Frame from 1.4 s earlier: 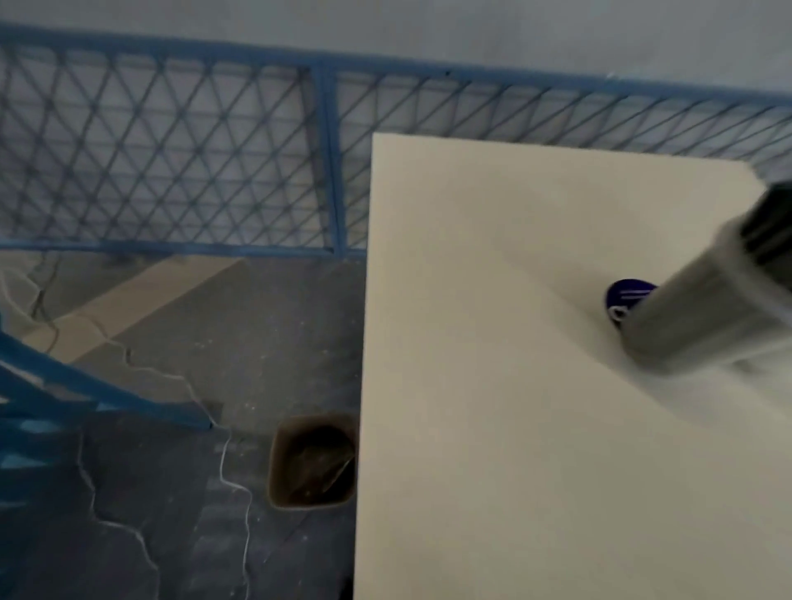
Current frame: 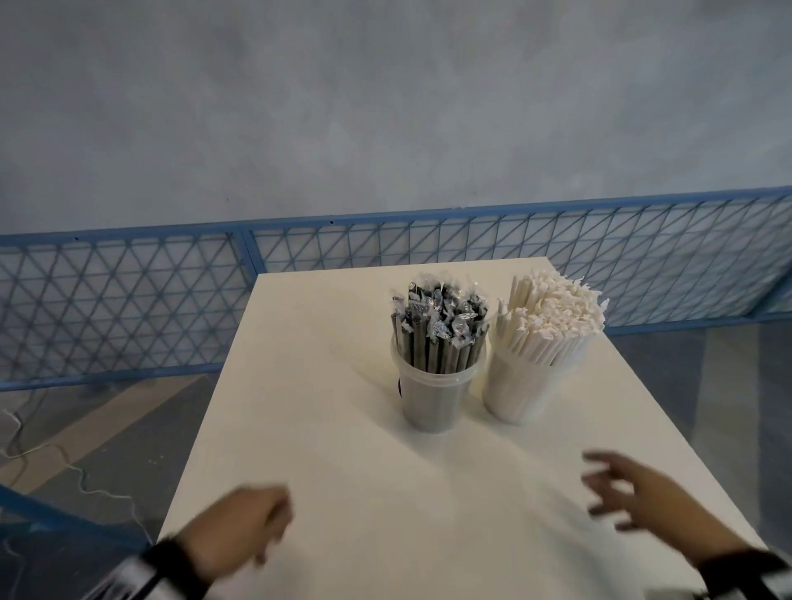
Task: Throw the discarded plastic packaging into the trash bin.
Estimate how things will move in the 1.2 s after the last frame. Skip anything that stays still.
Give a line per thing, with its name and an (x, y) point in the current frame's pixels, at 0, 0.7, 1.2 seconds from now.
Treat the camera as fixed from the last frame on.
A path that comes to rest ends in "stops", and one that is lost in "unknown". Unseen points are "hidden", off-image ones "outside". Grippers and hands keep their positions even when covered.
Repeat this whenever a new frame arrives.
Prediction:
clear cup of black wrapped straws: (436, 361) (430, 349) (379, 289)
clear cup of white wrapped straws: (537, 350) (529, 346) (462, 283)

